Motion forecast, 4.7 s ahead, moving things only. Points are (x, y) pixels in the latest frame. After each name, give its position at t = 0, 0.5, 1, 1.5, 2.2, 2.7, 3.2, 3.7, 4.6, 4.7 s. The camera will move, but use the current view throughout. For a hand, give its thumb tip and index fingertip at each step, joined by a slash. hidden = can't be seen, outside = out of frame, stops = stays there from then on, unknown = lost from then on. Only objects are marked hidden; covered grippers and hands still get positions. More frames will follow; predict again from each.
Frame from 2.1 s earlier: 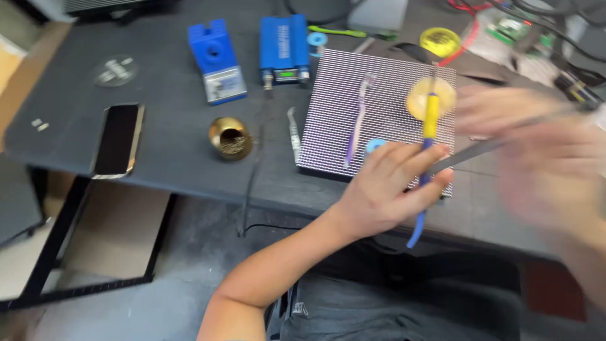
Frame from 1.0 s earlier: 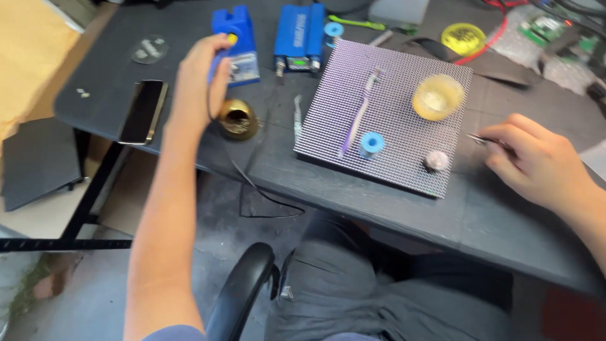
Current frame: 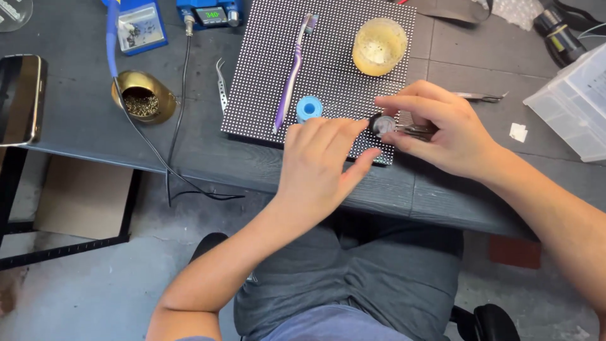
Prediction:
small black spool of copper wire with white label: (383, 125) (387, 122) (368, 129) (381, 140) (385, 145) (381, 152) (379, 154) (375, 155) (377, 148) (376, 147)
straight silver tweezers: (417, 130) (414, 123) (432, 104) (432, 92) stops
left hand: (376, 151)/(365, 124) (379, 149)/(370, 114) (360, 138)/(357, 118) (364, 150)/(367, 128) (358, 148)/(353, 149) (356, 150)/(354, 147) (354, 149)/(345, 160) (346, 148)/(334, 168) (347, 159)/(339, 170) (349, 158)/(341, 168)
right hand: (387, 136)/(379, 103) (386, 138)/(390, 122) (416, 105)/(420, 100) (375, 154)/(370, 118) (381, 150)/(383, 128) (373, 151)/(371, 142) (372, 157)/(365, 143) (372, 154)/(368, 149) (371, 128)/(366, 133) (371, 126)/(364, 131)

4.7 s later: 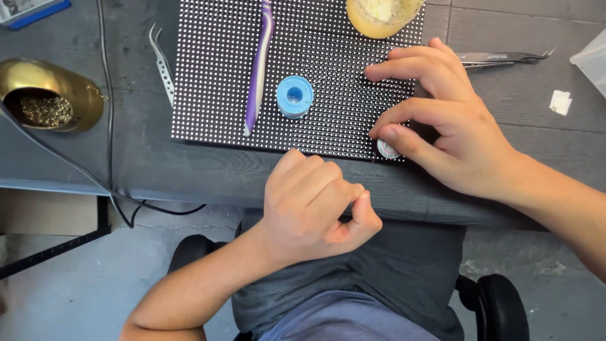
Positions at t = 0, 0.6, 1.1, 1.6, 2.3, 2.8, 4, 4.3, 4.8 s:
blue and yellow soldering iron: outside outside outside outside outside outside (244, 129) (249, 134) (267, 125)
light blue solder spool: (294, 97) (294, 97) (294, 97) (294, 97) (441, 188) (474, 102) (438, 178) (422, 166) (420, 160)
left hand: (359, 187)/(348, 201) (364, 176)/(355, 184) (371, 177)/(365, 179) (308, 128)/(292, 88) (433, 281)/(457, 268) outside (230, 112)/(241, 103) (248, 113)/(250, 108) (264, 109)/(272, 100)
right hand: (387, 130)/(375, 134) (390, 152)/(404, 116) (393, 146)/(396, 124) (425, 136)/(421, 111) (449, 248)/(414, 163) (481, 153)/(529, 103) (420, 174)/(422, 158) (415, 170)/(410, 156) (432, 168)/(410, 155)

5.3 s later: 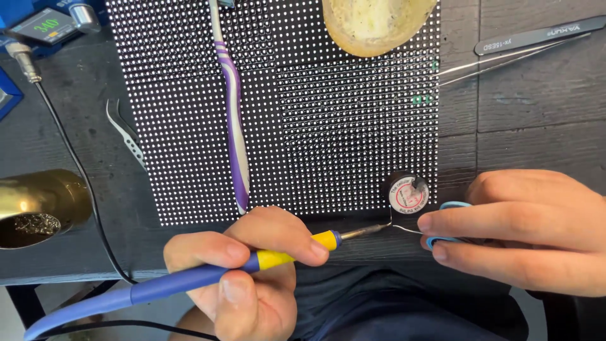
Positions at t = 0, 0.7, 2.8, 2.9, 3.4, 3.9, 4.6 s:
light blue solder spool: (451, 231) (448, 229) outside outside stops
straight silver tweezers: (505, 60) (505, 60) (505, 60) (505, 60) (499, 147) (447, 239) (445, 222)
left hand: (228, 278)/(235, 255) (230, 277)/(236, 254) (235, 300)/(233, 276) (234, 302)/(234, 275) (232, 288)/(230, 265) (236, 280)/(239, 256) (235, 271)/(241, 249)
right hand: (467, 257)/(435, 250) (466, 258)/(432, 249) (549, 12)/outside (513, 73)/(524, 21) (504, 152)/(486, 133) (468, 242)/(436, 208) (463, 224)/(465, 239)

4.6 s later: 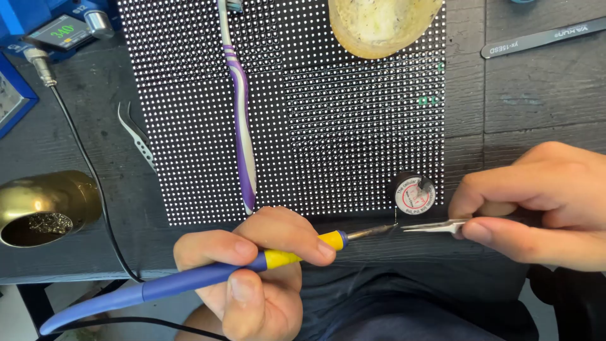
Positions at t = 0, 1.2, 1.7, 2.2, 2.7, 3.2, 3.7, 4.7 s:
blue and yellow soldering iron: (251, 263) (259, 259) stops
left hand: (238, 275)/(245, 253) (243, 274)/(253, 247) (245, 272)/(254, 244) (248, 270)/(257, 243) (249, 269)/(257, 244) stops

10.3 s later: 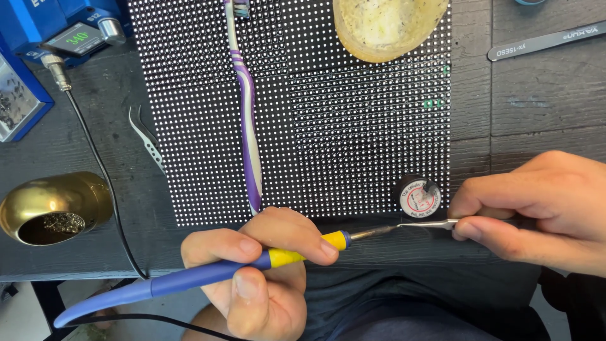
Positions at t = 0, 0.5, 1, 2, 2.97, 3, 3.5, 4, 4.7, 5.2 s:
blue and yellow soldering iron: (256, 261) (255, 262) (257, 263) (254, 262) (254, 264) (253, 264) (254, 263) (254, 263) (251, 266) (248, 275)
left hand: (244, 273)/(250, 252) (243, 271)/(248, 252) (247, 273)/(250, 251) (244, 270)/(248, 252) (246, 273)/(249, 250) (246, 273)/(249, 250) (246, 273)/(249, 251) (244, 273)/(247, 251) (240, 274)/(246, 253) (221, 295)/(243, 263)

